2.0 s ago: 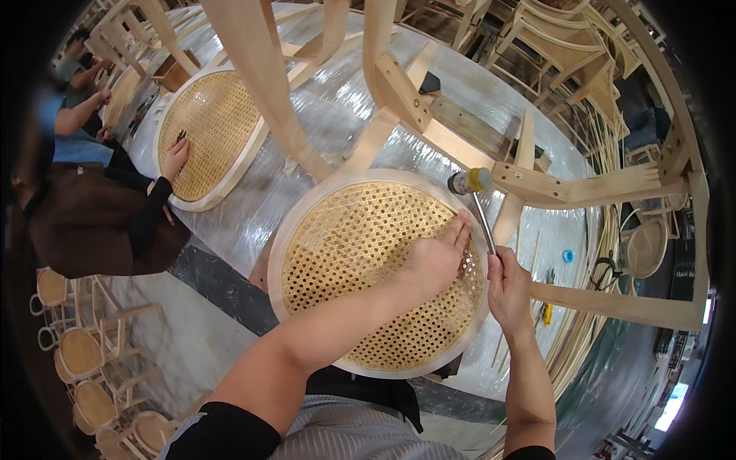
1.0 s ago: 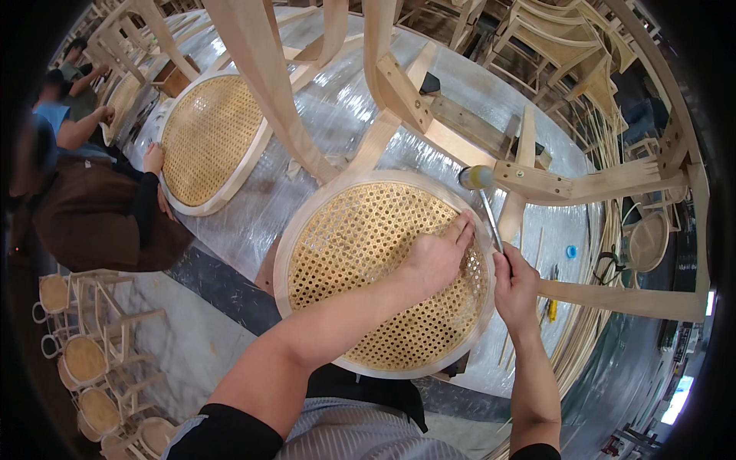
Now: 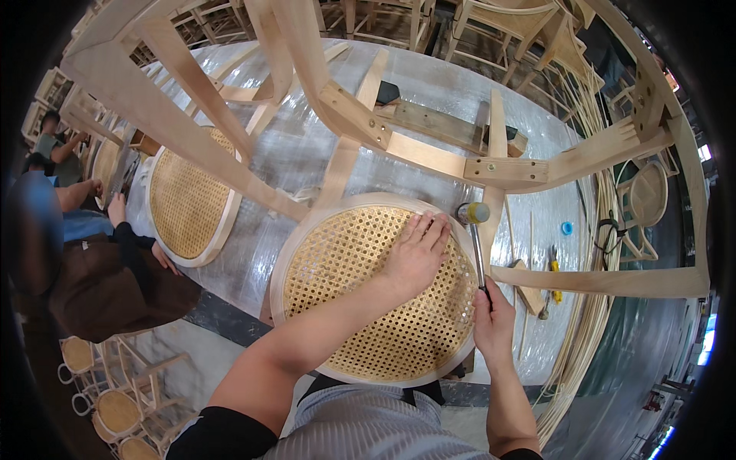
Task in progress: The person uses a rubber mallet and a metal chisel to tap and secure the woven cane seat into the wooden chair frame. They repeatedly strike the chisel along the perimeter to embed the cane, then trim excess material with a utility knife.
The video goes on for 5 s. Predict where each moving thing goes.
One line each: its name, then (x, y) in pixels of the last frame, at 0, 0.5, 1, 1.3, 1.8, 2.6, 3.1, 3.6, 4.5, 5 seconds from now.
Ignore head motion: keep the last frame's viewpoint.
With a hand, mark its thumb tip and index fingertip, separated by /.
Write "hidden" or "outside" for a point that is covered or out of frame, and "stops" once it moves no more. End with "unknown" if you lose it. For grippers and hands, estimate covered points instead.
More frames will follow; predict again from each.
rubber mallet with yellow and black head: (477, 248) (481, 239) (475, 231) (483, 229) (469, 248) (493, 226) (468, 218) (473, 224) stops
left hand: (446, 257)/(447, 225) (454, 276)/(451, 241) (453, 277)/(450, 244) (438, 263)/(442, 238) (439, 220)/(421, 215) (442, 232)/(428, 238) (442, 230)/(430, 236) (442, 229)/(433, 237) (440, 227)/(440, 224) (423, 233)/(440, 221)
right hand: (479, 294)/(481, 278) (486, 281)/(487, 264) (490, 275)/(489, 257) (497, 275)/(500, 255) (484, 288)/(487, 273) (494, 278)/(496, 263) (471, 230)/(470, 223) (444, 229)/(446, 228) (455, 230)/(452, 226) (448, 247)/(448, 230)

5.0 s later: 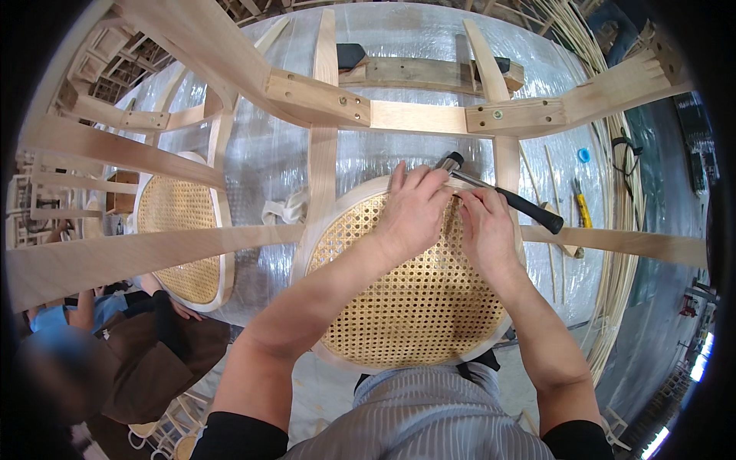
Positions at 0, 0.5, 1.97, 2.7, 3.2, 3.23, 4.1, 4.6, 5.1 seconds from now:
rubber mallet with yellow and black head: (492, 191) (492, 191) (478, 179) (514, 204) (502, 226) (498, 228) (543, 219) (554, 338) (563, 368)
left hand: (436, 205)/(451, 187) (447, 206)/(455, 191) (448, 246)/(458, 209) (426, 163)/(417, 164) (444, 179)/(420, 170) (445, 180)/(421, 170) (441, 191)/(418, 178) (499, 227)/(494, 216) (563, 206)/(522, 190)
right hand: (467, 213)/(463, 193) (465, 210)/(458, 189) (500, 205)/(501, 196) (508, 257)/(510, 231) (516, 261)/(520, 235) (514, 263)/(517, 237) (526, 255)/(532, 226) (540, 354)/(540, 345) (544, 385)/(538, 384)

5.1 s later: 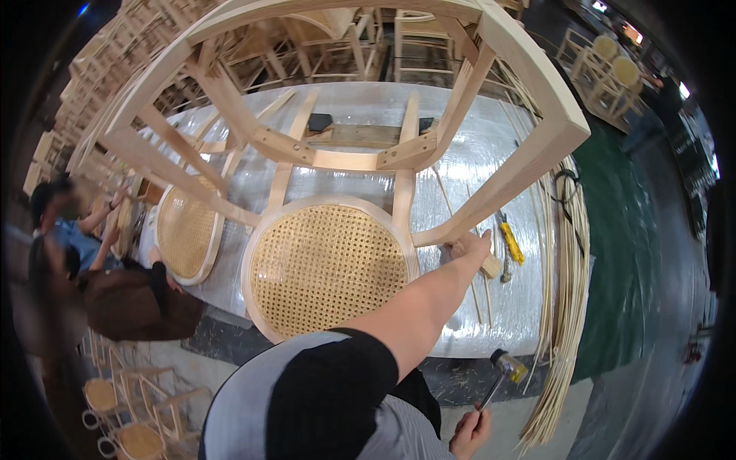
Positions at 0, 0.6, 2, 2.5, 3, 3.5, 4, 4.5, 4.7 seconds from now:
rubber mallet with yellow and black head: (492, 391) (512, 361) (432, 344) (404, 257) (382, 153) (363, 185) (391, 178) (389, 151) (371, 171)
small wooden block: (488, 262) (415, 250) (367, 180) (367, 180) (363, 180) (367, 188) (351, 178) (351, 180) (358, 177)
left hand: (486, 234)/(448, 225) (434, 278)/(414, 212) (371, 203)/(379, 167) (370, 206)/(381, 167) (368, 207)/(380, 170) (370, 209)/(384, 173) (357, 203)/(369, 174) stops
right hand: (472, 410)/(468, 411) (503, 379)/(500, 374) (428, 369)/(427, 363) (417, 298)/(418, 283) (407, 202)/(413, 181) (404, 217)/(404, 191) (412, 230)/(422, 208) (406, 208)/(416, 181) (401, 211)/(404, 188)

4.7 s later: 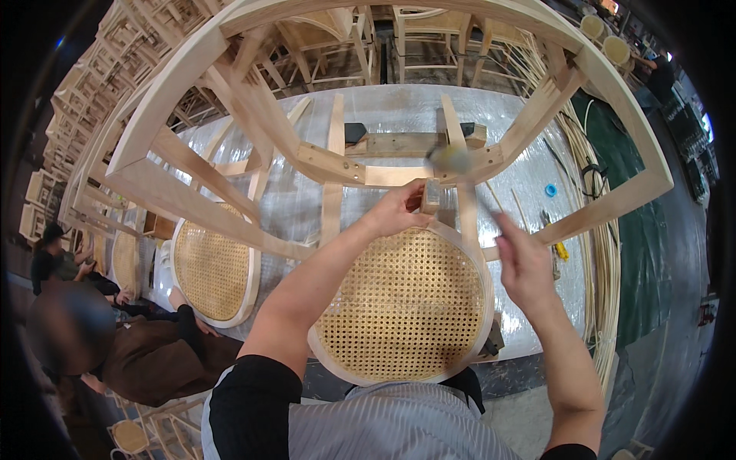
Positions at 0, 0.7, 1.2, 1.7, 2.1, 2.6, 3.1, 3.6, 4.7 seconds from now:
rubber mallet with yellow and black head: (483, 201) (475, 206) (528, 329) (524, 272) (529, 274) (523, 279) stops
small wooden block: (431, 198) (429, 200) (449, 258) (503, 275) stops
metal chisel with knob end: (554, 261) (554, 261) (554, 261) (554, 261) (554, 261) (554, 261) (554, 261) (554, 261) (539, 253)
left hand: (429, 223)/(436, 190) (428, 222)/(434, 189) (453, 272)/(450, 243) (520, 281)/(499, 267) (438, 282)/(440, 271) (405, 226)/(401, 211) (398, 226)/(403, 214) (398, 227)/(401, 212) (391, 220)/(389, 213)
right hand: (499, 236)/(500, 212) (493, 247)/(494, 223) (519, 351)/(518, 345) (522, 288)/(516, 285) (525, 288)/(526, 285) (435, 226)/(433, 224) (432, 232)/(430, 227) (429, 231)/(429, 229) (537, 260)/(543, 256)

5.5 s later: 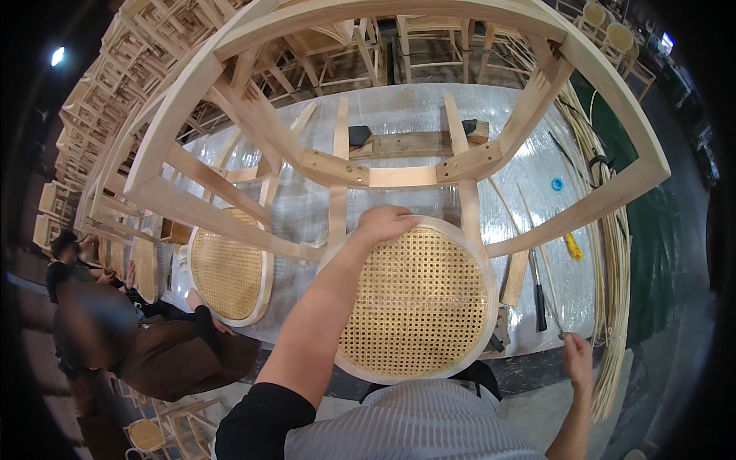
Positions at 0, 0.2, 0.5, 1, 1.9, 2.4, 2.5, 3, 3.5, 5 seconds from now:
metal chisel with knob end: (560, 328) (527, 320) (485, 245) (462, 194) (452, 184) (449, 182) (455, 186) (468, 195) (471, 201) (481, 243)
left hand: (418, 221)/(407, 215) (428, 223)/(415, 220) (429, 228)/(419, 226) (428, 230)/(422, 230) (430, 230)/(422, 231) (438, 228)/(421, 233) (437, 229)/(422, 233) (435, 231)/(424, 233) (436, 230)/(424, 229) (488, 232)/(500, 226)
right hand: (565, 339)/(559, 340) (541, 343)/(539, 336) (517, 247)/(512, 246) (484, 181)/(482, 189) (461, 177)/(460, 179) (443, 212)/(453, 204) (444, 219)/(454, 212) (451, 225)/(456, 226) (456, 228)/(458, 229) (462, 234)/(468, 232)

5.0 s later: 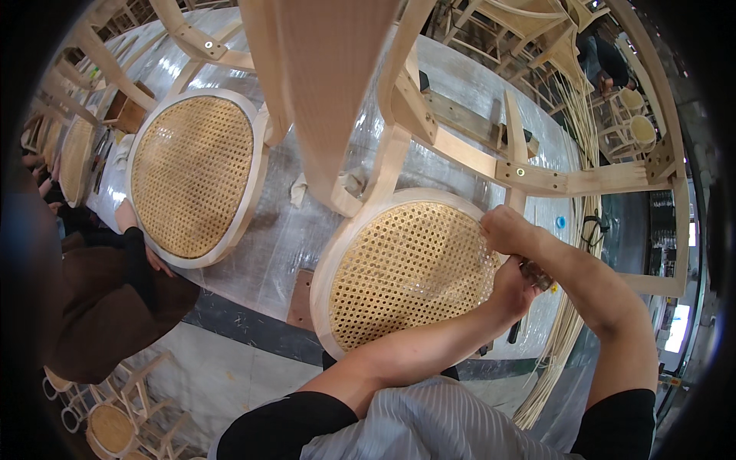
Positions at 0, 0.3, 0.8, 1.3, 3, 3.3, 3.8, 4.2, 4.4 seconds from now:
metal chisel with knob end: (514, 254) (515, 251) (487, 228) (500, 245) (502, 246) (501, 242) (496, 248) (489, 253) (488, 253)
left hand: (523, 247)/(537, 247) (526, 234)/(539, 236) (460, 201)/(449, 188) (463, 224)/(448, 218) (459, 218)/(446, 211) (456, 222)/(444, 215) (452, 216)/(464, 204) (452, 224)/(468, 213) (454, 223)/(468, 215)
right hand: (487, 233)/(491, 234) (480, 227)/(484, 226) (473, 227)/(474, 226) (488, 236)/(486, 230) (463, 220)/(471, 221) (460, 221)/(471, 220) (476, 211)/(477, 211) (477, 223)/(475, 224) (476, 224)/(474, 226)

